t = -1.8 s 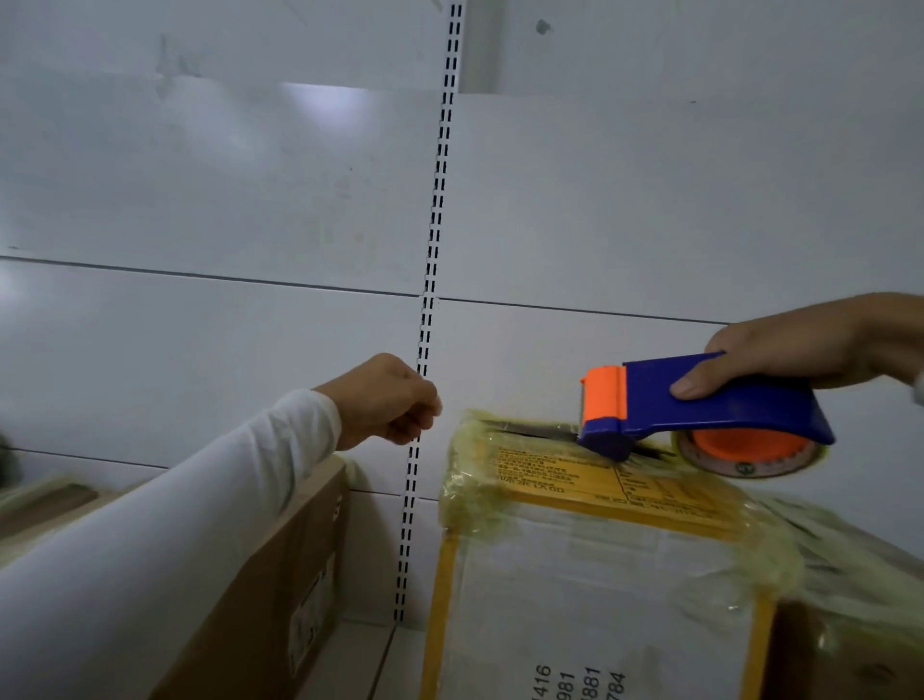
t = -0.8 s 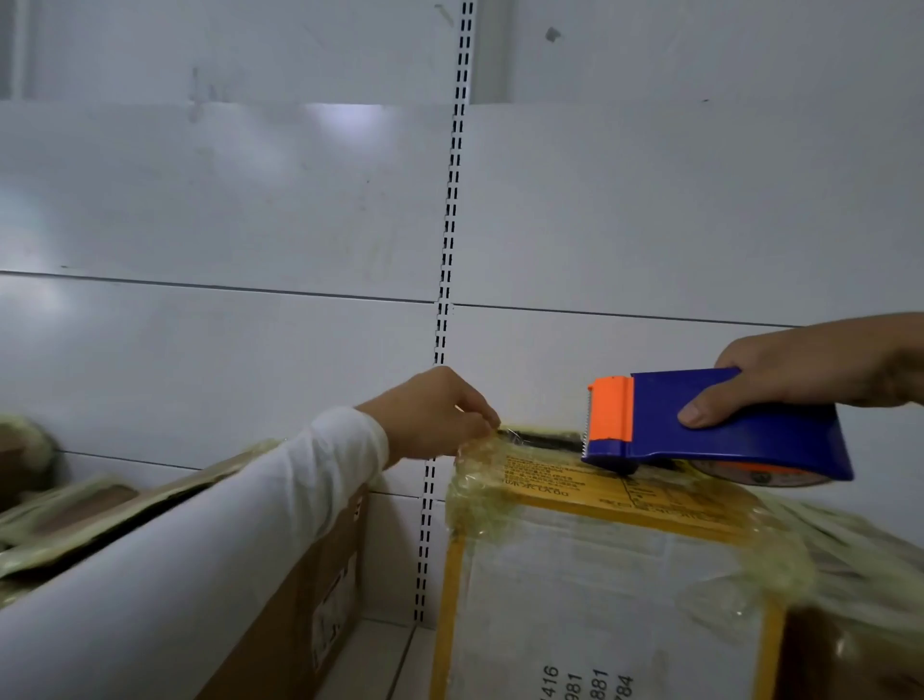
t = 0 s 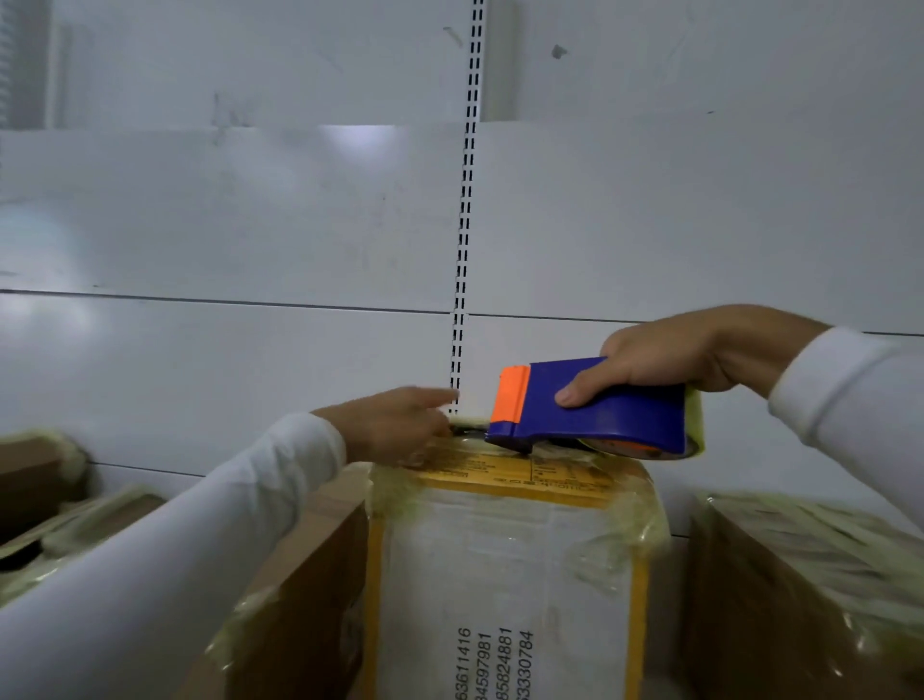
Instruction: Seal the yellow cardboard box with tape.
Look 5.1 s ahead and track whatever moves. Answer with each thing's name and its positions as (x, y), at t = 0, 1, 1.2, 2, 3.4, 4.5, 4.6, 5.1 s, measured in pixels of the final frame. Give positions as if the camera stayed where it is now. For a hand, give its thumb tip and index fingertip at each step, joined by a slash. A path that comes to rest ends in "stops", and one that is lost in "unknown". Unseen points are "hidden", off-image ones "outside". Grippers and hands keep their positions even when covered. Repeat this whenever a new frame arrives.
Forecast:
blue and orange tape dispenser: (595, 408) (768, 476) (722, 473) (712, 535) (664, 618) (780, 492) (768, 496) (731, 511)
yellow cardboard box: (513, 585) (516, 582) (512, 571) (508, 566) (460, 641) (551, 641) (546, 639) (555, 621)
left hand: (444, 433)/(463, 425) (611, 491)/(599, 443) (554, 457)/(571, 437) (617, 517)/(608, 466) (569, 472)/(549, 486) (592, 494)/(560, 454) (586, 507)/(546, 458) (563, 445)/(560, 399)
right hand: (561, 403)/(589, 417) (744, 457)/(756, 501) (705, 449)/(716, 496) (682, 512)/(678, 550) (606, 571)/(662, 597) (757, 469)/(836, 527) (741, 479)/(821, 532) (727, 513)/(750, 519)

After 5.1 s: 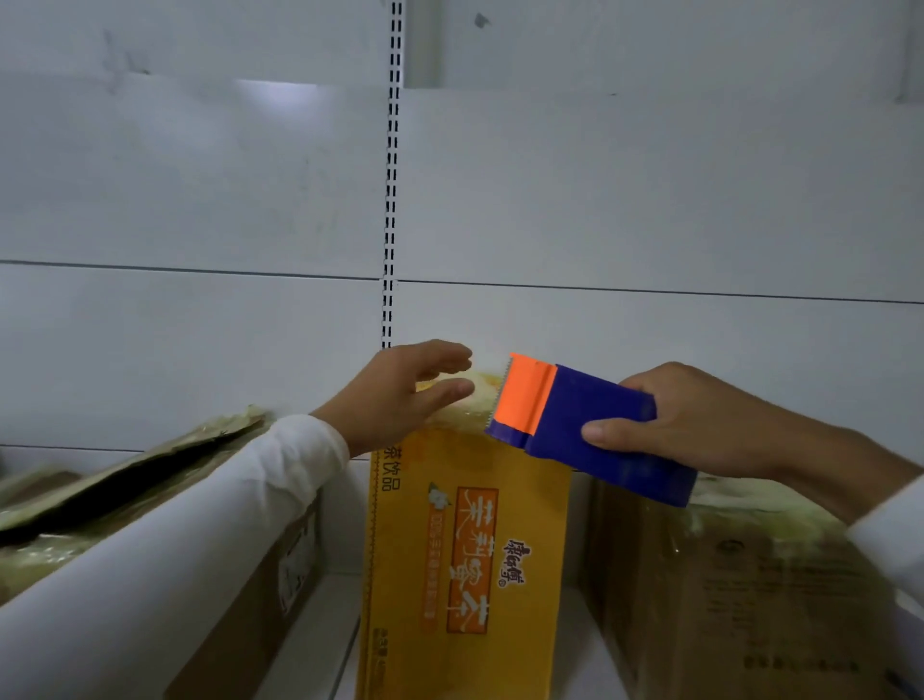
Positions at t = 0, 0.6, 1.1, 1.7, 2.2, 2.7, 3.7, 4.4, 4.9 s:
blue and orange tape dispenser: (592, 427) (465, 421) (513, 393) (526, 405) (518, 412) (512, 403) (622, 416) (650, 437) (588, 426)
yellow cardboard box: (466, 546) (466, 546) (466, 546) (466, 546) (466, 546) (453, 525) (406, 513) stops
left hand: (470, 388)/(471, 351) (385, 379)/(397, 401) (356, 394)/(362, 411) (380, 381)/(380, 369) (426, 416)/(428, 362) (392, 410)/(410, 389) (441, 418)/(451, 394) (495, 414)/(493, 398) (493, 413)/(490, 399)
right hand: (585, 427)/(608, 435) (465, 419)/(479, 424) (481, 383)/(530, 404) (500, 396)/(535, 414) (491, 405)/(526, 422) (497, 397)/(539, 416) (603, 419)/(637, 434) (633, 435)/(666, 450) (578, 417)/(612, 408)

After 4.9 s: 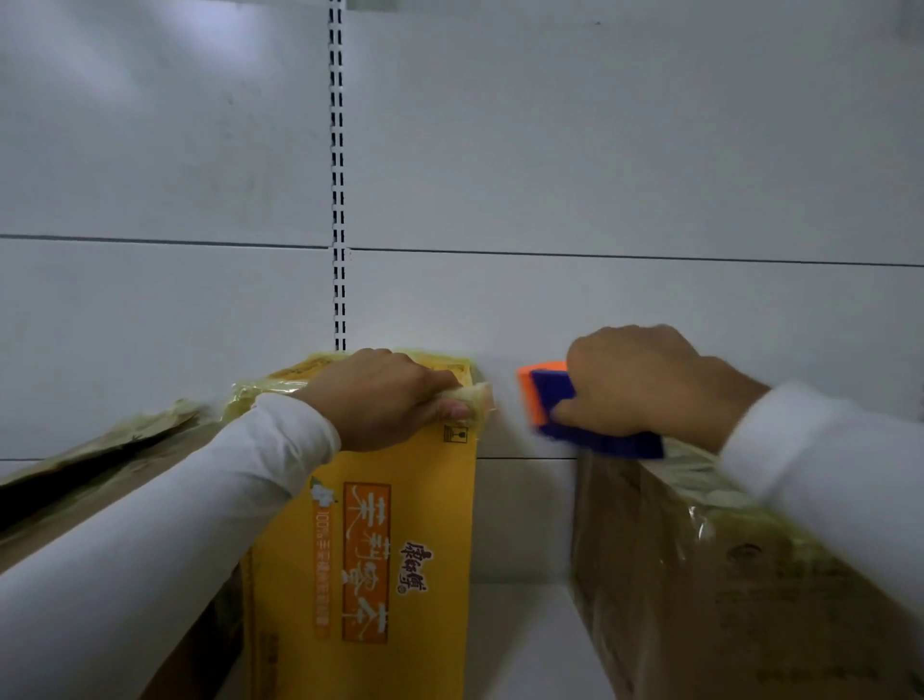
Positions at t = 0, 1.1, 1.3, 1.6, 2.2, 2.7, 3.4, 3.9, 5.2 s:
blue and orange tape dispenser: (577, 414) (650, 363) (633, 403) (604, 391) (606, 397) (622, 451) (486, 454) (504, 427) (521, 398)
yellow cardboard box: (358, 537) (457, 572) (442, 586) (413, 607) (332, 632) (429, 650) (394, 677) stops
left hand: (463, 406)/(460, 386) (434, 422)/(441, 400) (434, 438)/(396, 384) (380, 443)/(384, 398) (435, 433)/(415, 388) (351, 422)/(373, 395) (348, 400)/(390, 378) (284, 375)/(300, 397) (348, 378)/(340, 343)
right hand: (565, 404)/(605, 393) (629, 355)/(692, 376) (612, 401)/(669, 421) (587, 383)/(644, 408) (575, 393)/(640, 421) (614, 447)/(638, 460) (499, 472)/(499, 454) (503, 427)/(522, 436) (495, 385)/(528, 404)

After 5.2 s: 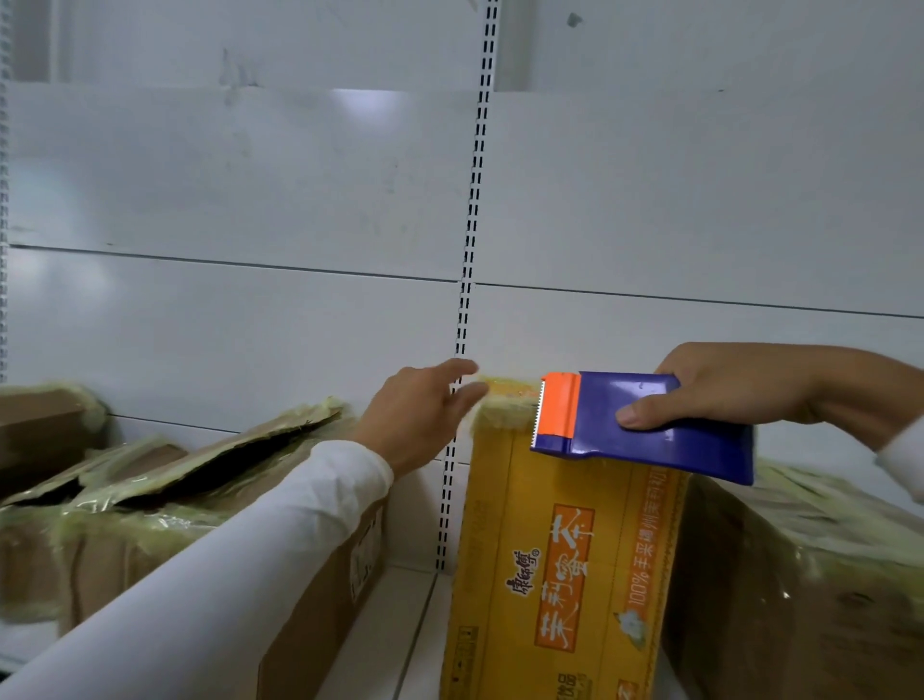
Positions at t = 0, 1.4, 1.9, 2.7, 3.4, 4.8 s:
blue and orange tape dispenser: (642, 424) (736, 449) (837, 473) (869, 495) (731, 465) (782, 463)
yellow cardboard box: (566, 560) (534, 547) (533, 560) (525, 551) (519, 555) (538, 554)
left hand: (493, 393)/(482, 364) (570, 435)/(555, 404) (567, 429)/(544, 417) (652, 453)/(627, 426) (659, 453)/(629, 426) (670, 468)/(647, 394)
right hand: (625, 411)/(644, 431) (716, 453)/(756, 473) (837, 472)/(848, 500) (857, 483)/(871, 511) (691, 443)/(743, 431) (761, 452)/(816, 469)

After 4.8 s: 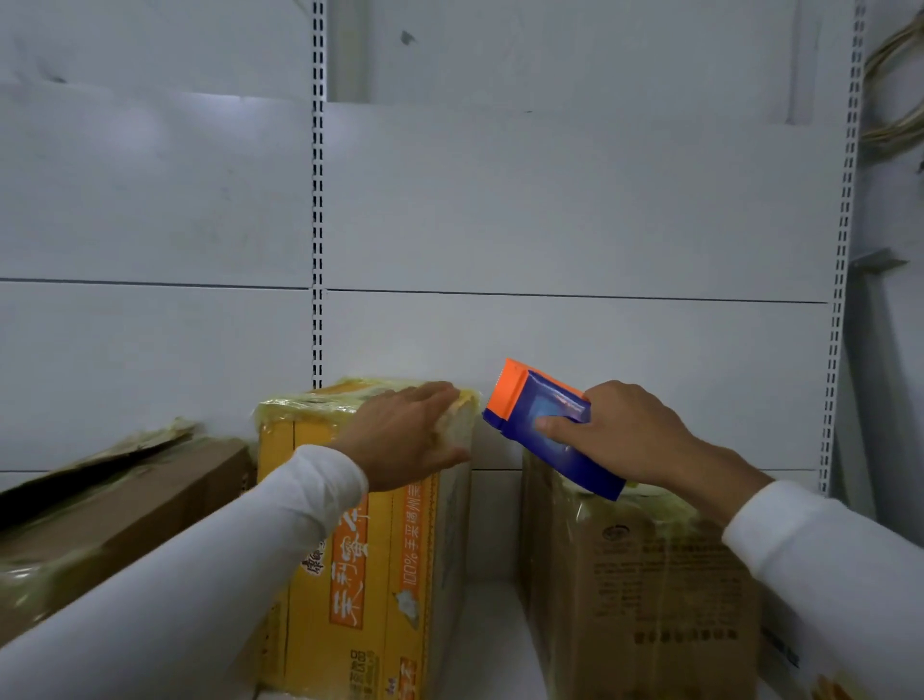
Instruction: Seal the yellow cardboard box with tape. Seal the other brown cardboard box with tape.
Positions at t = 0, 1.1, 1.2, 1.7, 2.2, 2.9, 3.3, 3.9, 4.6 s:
blue and orange tape dispenser: (556, 427) (304, 446) (240, 455) (123, 492) (133, 468) outside (33, 470) (32, 466) outside
yellow cardboard box: (368, 541) (411, 542) stops
brown cardboard box with shipping label: (115, 563) (115, 563) (115, 563) (87, 641) (72, 649) (39, 652) (54, 642) (116, 593) (75, 600)
left hand: (470, 444)/(459, 381) (147, 527)/(172, 454) (48, 554)/(88, 474) outside outside outside outside outside outside
right hand: (539, 420)/(580, 429) (274, 441)/(346, 461) (195, 455)/(278, 473) (96, 486)/(160, 506) (112, 458)/(164, 485) outside/(36, 504) outside/(80, 488) outside/(67, 477) outside/(5, 448)

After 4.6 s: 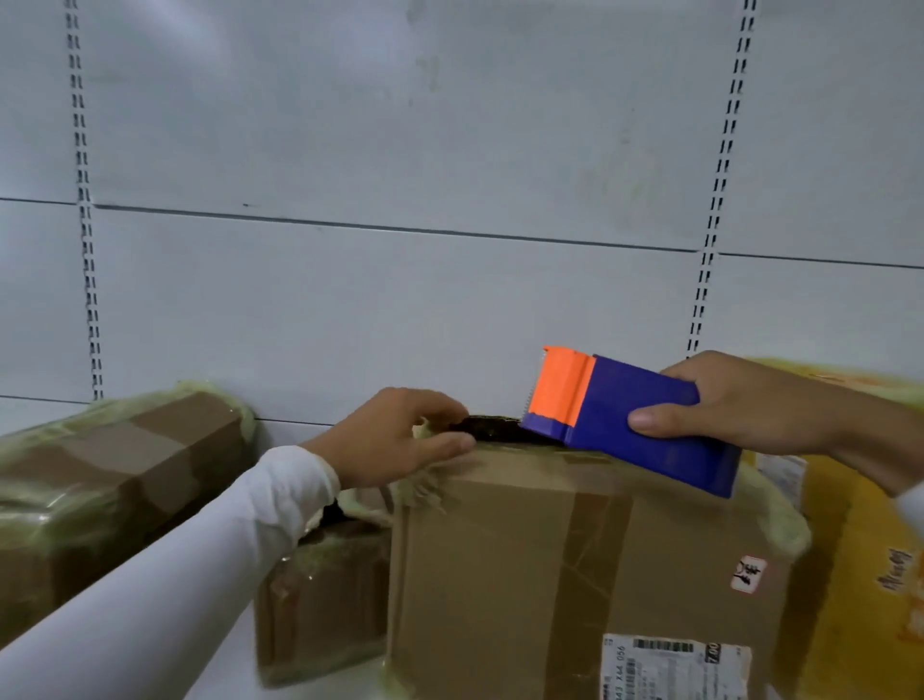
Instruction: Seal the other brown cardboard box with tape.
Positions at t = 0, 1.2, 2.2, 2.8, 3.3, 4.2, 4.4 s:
blue and orange tape dispenser: (632, 417) (557, 427) (585, 423) (584, 428) (579, 431) (592, 392) (602, 398)
brown cardboard box with shipping label: (589, 585) (587, 540) stops
left hand: (470, 432)/(470, 412) (457, 397)/(460, 415) (400, 435)/(401, 449) (407, 445)/(431, 431) (429, 447)/(442, 461) (468, 454)/(448, 465) (471, 454)/(446, 466)
right hand: (633, 418)/(633, 429) (567, 431)/(574, 436) (572, 416)/(588, 442) (572, 421)/(587, 446) (567, 422)/(584, 447) (567, 385)/(602, 410) (570, 389)/(609, 412)

